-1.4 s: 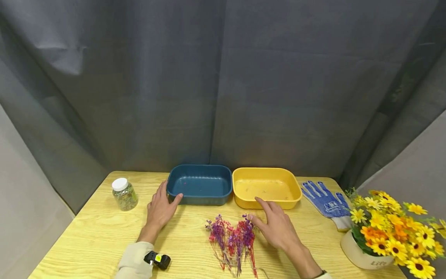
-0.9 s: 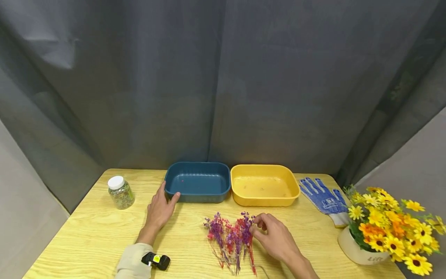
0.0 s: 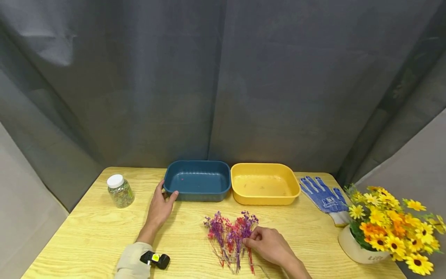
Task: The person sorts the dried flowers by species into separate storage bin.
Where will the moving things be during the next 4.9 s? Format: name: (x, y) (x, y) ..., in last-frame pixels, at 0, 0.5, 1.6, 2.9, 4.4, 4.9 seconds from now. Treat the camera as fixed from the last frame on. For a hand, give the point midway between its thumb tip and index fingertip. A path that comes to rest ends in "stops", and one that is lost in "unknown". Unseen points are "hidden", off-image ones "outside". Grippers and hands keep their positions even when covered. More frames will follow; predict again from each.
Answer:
small purple dried flower sprig: (250, 221) (247, 220) (250, 213) (257, 212) (228, 172) (225, 169)
right hand: (252, 239) (248, 238) (258, 224) (263, 214) (236, 175) (234, 171)

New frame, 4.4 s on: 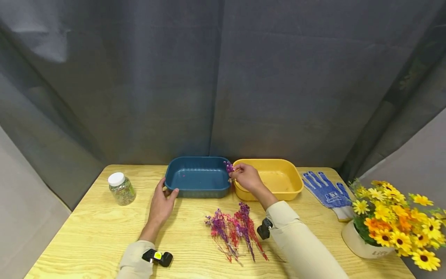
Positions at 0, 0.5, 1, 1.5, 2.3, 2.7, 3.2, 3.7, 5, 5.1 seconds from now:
small purple dried flower sprig: (230, 169) (227, 166) (220, 179) stops
slender purple dried flower sprig: (243, 224) (243, 224) (243, 224) (243, 224) (243, 224) (243, 224) (243, 224) (243, 225) (253, 211) (253, 210)
right hand: (238, 172) (236, 167) (240, 171) (246, 181) (253, 205) (255, 214) (253, 222) (250, 230) (256, 219) (256, 218)

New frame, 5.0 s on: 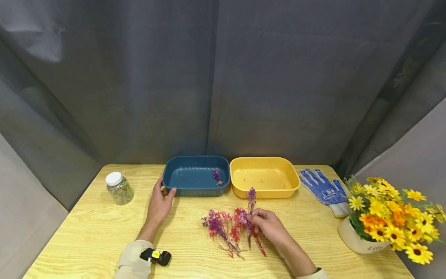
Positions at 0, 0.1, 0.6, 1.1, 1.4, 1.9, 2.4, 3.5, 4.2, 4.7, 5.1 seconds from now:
slender purple dried flower sprig: (250, 209) (250, 208) (252, 202) (246, 191) (242, 184) (233, 172) (225, 165) (214, 174) stops
right hand: (254, 217) (254, 216) (254, 210) (251, 196) (248, 188) (240, 176) (232, 170) (231, 170) (235, 179) (233, 193) (232, 204)

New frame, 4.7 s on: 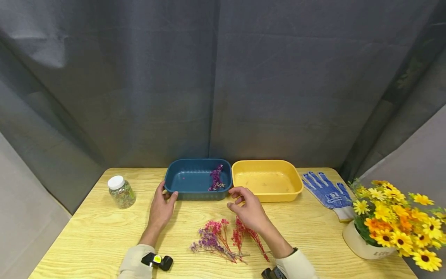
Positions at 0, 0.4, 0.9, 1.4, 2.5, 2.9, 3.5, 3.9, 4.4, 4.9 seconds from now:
bushy purple dried flower sprig: (208, 241) (208, 241) (208, 241) (208, 241) (210, 242) (212, 235) (214, 227) (218, 220) (228, 208) (236, 194)
right hand: (235, 197) (234, 208) (233, 224) (229, 242) (230, 248) (231, 244) (229, 240) (230, 233) (237, 223) (245, 206)

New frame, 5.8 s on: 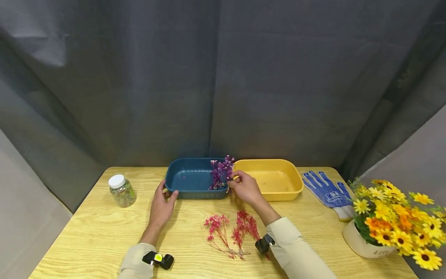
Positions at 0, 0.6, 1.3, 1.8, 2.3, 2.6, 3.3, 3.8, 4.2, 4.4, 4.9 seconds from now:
left hand: (179, 183) (180, 183) (179, 184) (180, 183) (179, 184) (176, 183) (188, 181) (206, 190) (216, 204) (219, 210) (225, 231)
right hand: (236, 179) (234, 172) (239, 177) (246, 185) (251, 191) (257, 190) (284, 185) (299, 184) (301, 184) stops

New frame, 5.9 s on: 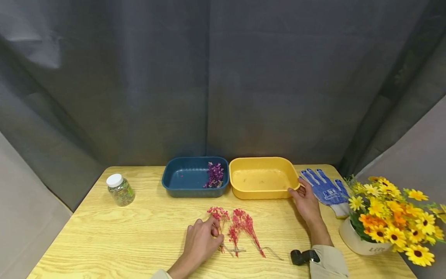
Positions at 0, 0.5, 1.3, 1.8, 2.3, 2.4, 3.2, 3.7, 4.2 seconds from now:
red dried flower sprig: (219, 218) (223, 211) (233, 188) (241, 176) (243, 165) (243, 163) (243, 176) stops
left hand: (227, 230) (230, 222) (240, 197) (246, 183) (249, 171) (250, 170) (249, 174) (248, 188) (245, 202)

